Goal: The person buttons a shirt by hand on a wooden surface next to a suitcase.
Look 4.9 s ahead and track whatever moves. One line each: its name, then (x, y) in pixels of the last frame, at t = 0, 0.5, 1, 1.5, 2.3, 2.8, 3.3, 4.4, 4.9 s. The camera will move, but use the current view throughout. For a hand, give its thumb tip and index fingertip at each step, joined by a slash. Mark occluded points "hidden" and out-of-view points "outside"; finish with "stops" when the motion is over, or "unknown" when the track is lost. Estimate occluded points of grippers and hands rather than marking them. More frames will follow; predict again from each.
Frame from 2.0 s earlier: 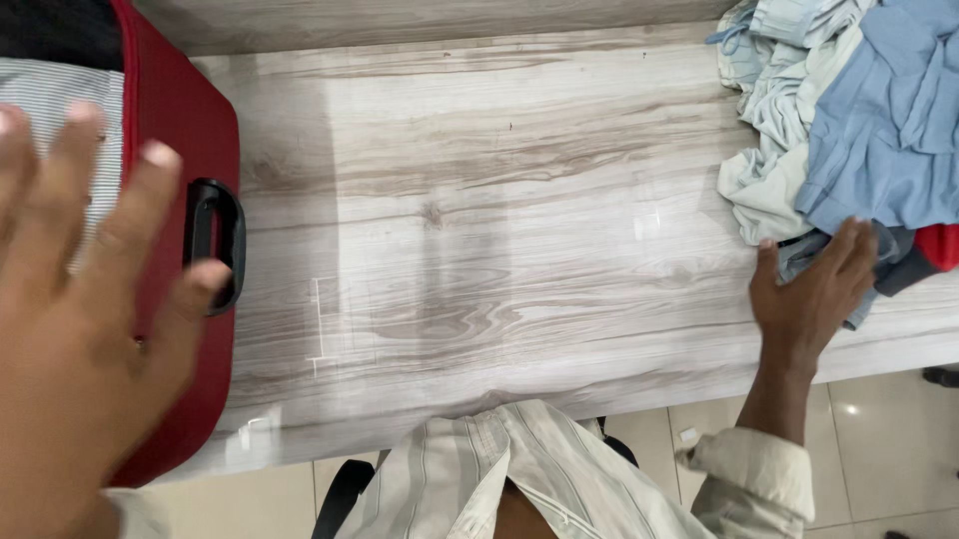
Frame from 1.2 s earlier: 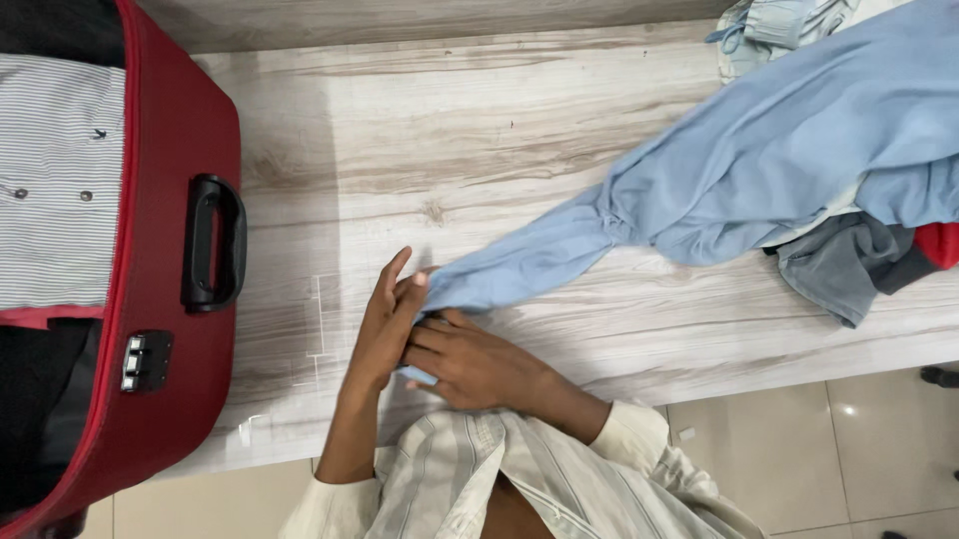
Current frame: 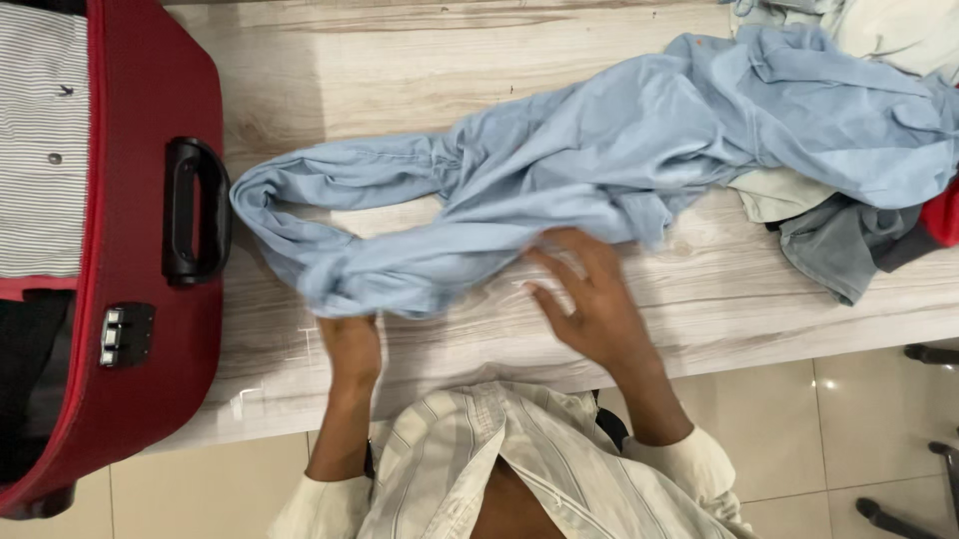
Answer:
light blue button-up shirt: (599, 157) (568, 180) (550, 189) (505, 253) (516, 182) (518, 219) (516, 232) (425, 240) (434, 227)
left hand: (381, 290)/(380, 259) (387, 271)/(313, 242) (379, 288)/(385, 256) (196, 242)/(191, 222) (450, 276)/(409, 253) (296, 254)/(310, 259) (506, 320)/(543, 287) (131, 412)/(84, 377) (410, 290)/(397, 260)
right hand: (529, 290)/(532, 255) (634, 243)/(637, 222) (547, 285)/(557, 235) (866, 232)/(841, 245) (583, 286)/(594, 248) (782, 260)/(767, 262) (550, 358)/(562, 309) unknown

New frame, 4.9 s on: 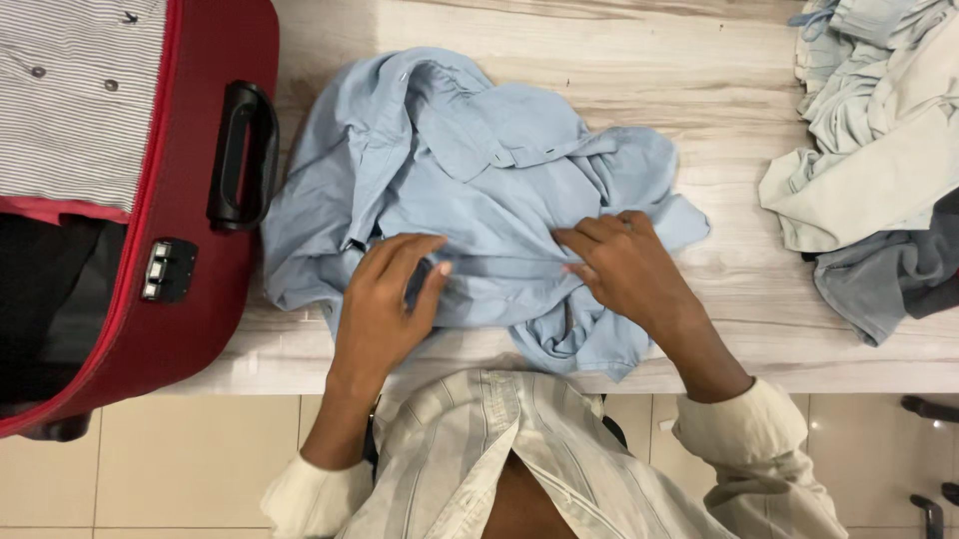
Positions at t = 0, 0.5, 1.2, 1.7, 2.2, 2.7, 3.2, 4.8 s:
light blue button-up shirt: (472, 210) (508, 254) (521, 270) (604, 257) (532, 278) (542, 239) (516, 259) (577, 234)
left hand: (440, 271)/(430, 239) (482, 315)/(473, 309) (530, 256)/(541, 196) (423, 319)/(431, 299) (546, 320)/(563, 276) (453, 281)/(465, 278) (472, 316)/(463, 292) (437, 310)/(437, 306)
right hand: (570, 272)/(559, 228) (676, 298)/(663, 289) (666, 292)/(683, 307) outside (617, 218)/(624, 187) (874, 10)/(886, 41) (711, 154)/(725, 114) (765, 70)/(779, 42)

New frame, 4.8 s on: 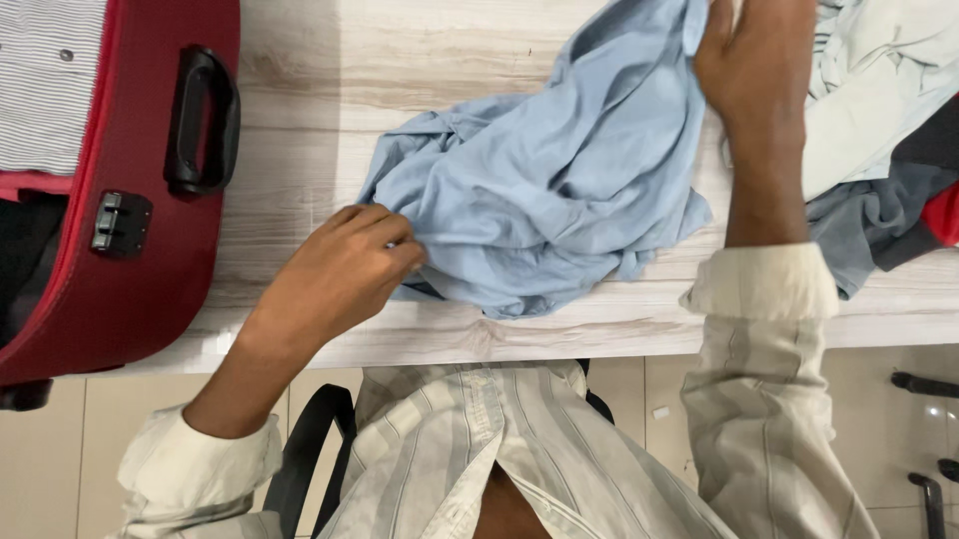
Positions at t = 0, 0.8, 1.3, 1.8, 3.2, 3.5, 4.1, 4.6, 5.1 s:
light blue button-up shirt: (547, 187) (534, 167) (497, 63) (528, 30) (520, 40) (506, 36) (500, 54) (519, 62) (509, 76)
left hand: (417, 264)/(416, 261) (496, 227)/(494, 215) (435, 87)/(406, 87) (380, 26)/outside (496, 65)/(491, 67) (436, 11)/(433, 9) (453, 56)/(446, 60) (307, 38)/(311, 25) (409, 112)/(405, 145)
right hand: (709, 31)/(718, 3) (554, 208)/(550, 180) (509, 82)/(534, 28) (500, 77)/(501, 46) (525, 67)/(583, 21) (517, 60)/(564, 39) (519, 99)/(523, 95) (638, 97)/(616, 113) (680, 85)/(654, 99)

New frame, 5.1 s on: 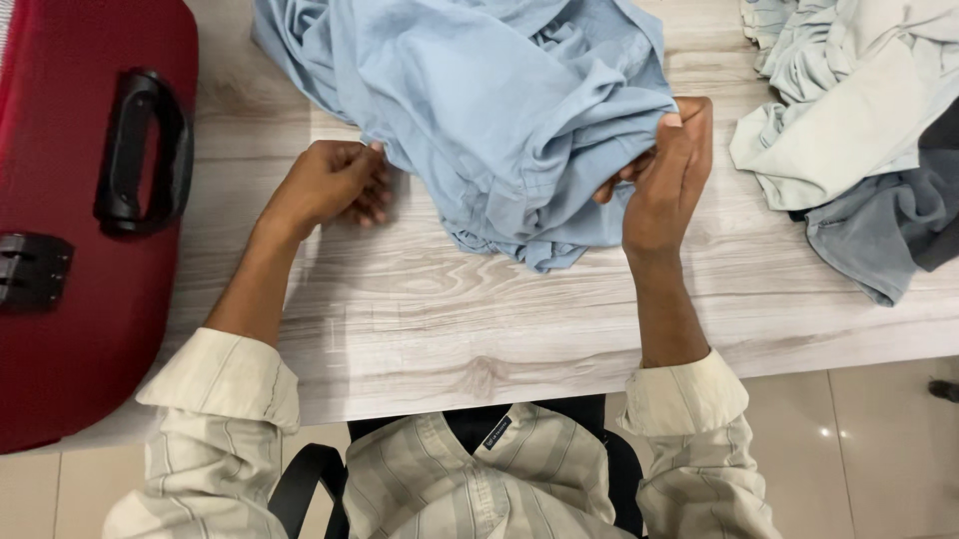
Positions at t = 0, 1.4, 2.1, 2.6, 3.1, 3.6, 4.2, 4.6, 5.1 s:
light blue button-up shirt: (487, 112) (487, 91) (485, 89) (487, 93) (482, 80) (489, 79) (488, 74) (490, 80) (491, 72)
left hand: (388, 155)/(388, 188) (421, 98)/(443, 111) (462, 161)/(483, 156) (448, 151)/(467, 120) (490, 157)/(500, 158) (504, 137)/(498, 114) (501, 126)/(497, 116) (472, 116)/(473, 117) (464, 124)/(482, 118)
right hand: (670, 111)/(643, 126) (565, 103)/(554, 110) (560, 125)/(537, 113) (544, 135)/(535, 116) (532, 142)/(520, 136) (521, 139)/(523, 125) (570, 117)/(563, 116) (582, 104)/(579, 107) (502, 148)/(505, 127)

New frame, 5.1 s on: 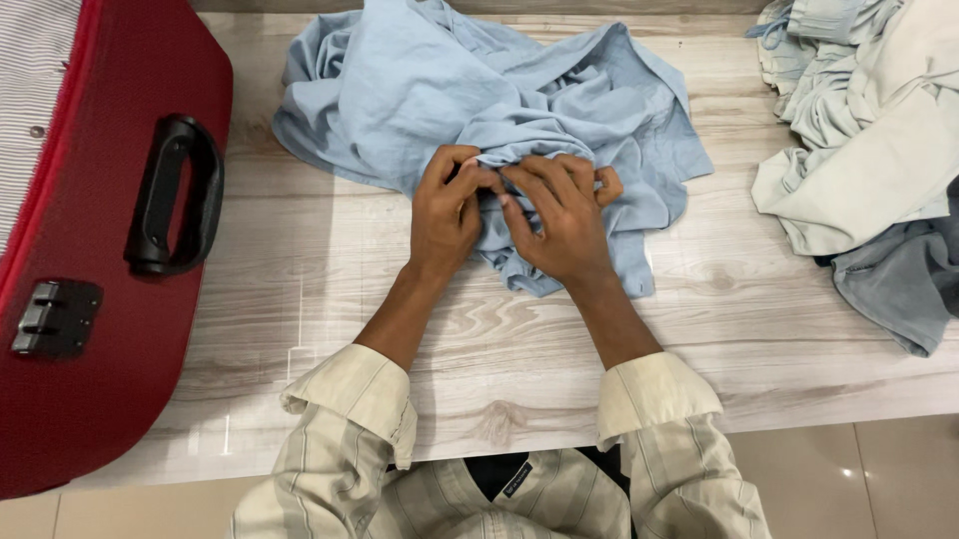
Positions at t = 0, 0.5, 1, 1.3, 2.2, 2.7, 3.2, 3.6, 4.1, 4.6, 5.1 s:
left hand: (470, 174)/(488, 169) (492, 172)/(488, 133) (481, 192)/(505, 158) (482, 196)/(505, 187) (513, 199)/(497, 181) (503, 194)/(497, 189) (452, 163)/(468, 168) (475, 186)/(495, 185) (481, 194)/(509, 153) (505, 185)/(489, 200) (498, 206)/(504, 162)
right hand: (508, 199)/(511, 179) (518, 215)/(519, 214) (529, 202)/(519, 200) (548, 190)/(536, 182) (527, 194)/(565, 123) (519, 197)/(511, 170) (581, 170)/(579, 169) (541, 200)/(521, 184) (520, 204)/(545, 131) (524, 203)/(516, 186) (516, 195)/(510, 167)

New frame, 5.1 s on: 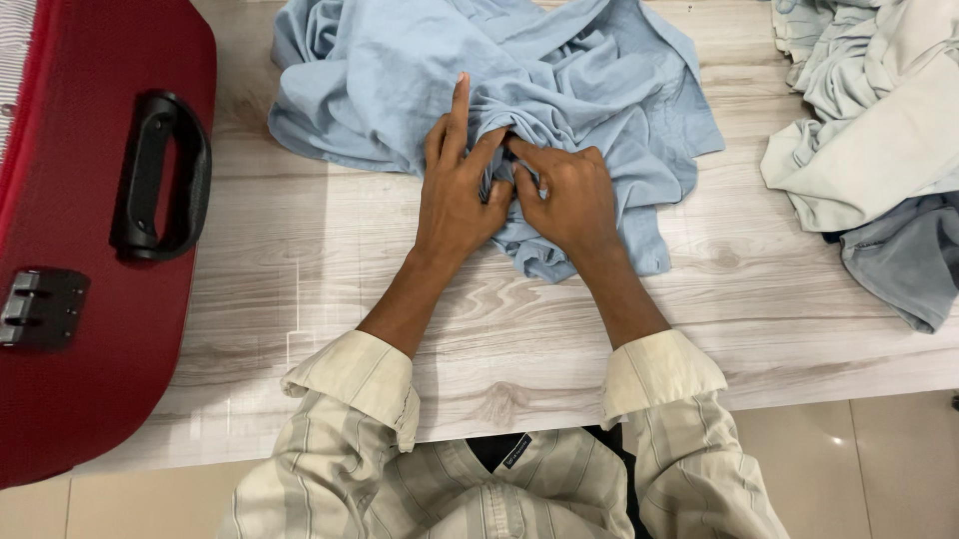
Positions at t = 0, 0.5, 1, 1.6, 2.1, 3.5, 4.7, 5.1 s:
left hand: (498, 182)/(505, 134) (503, 184)/(518, 147) (495, 184)/(507, 140) (490, 182)/(510, 138) (516, 181)/(519, 167) (505, 164)/(500, 164) (517, 162)/(507, 139) (524, 177)/(529, 175)
right hand: (517, 170)/(511, 140) (525, 165)/(526, 162) (518, 168)/(517, 160) (616, 127)/(614, 124) (561, 165)/(552, 157) (624, 131)/(618, 124) (529, 177)/(537, 120) (568, 138)/(565, 117)

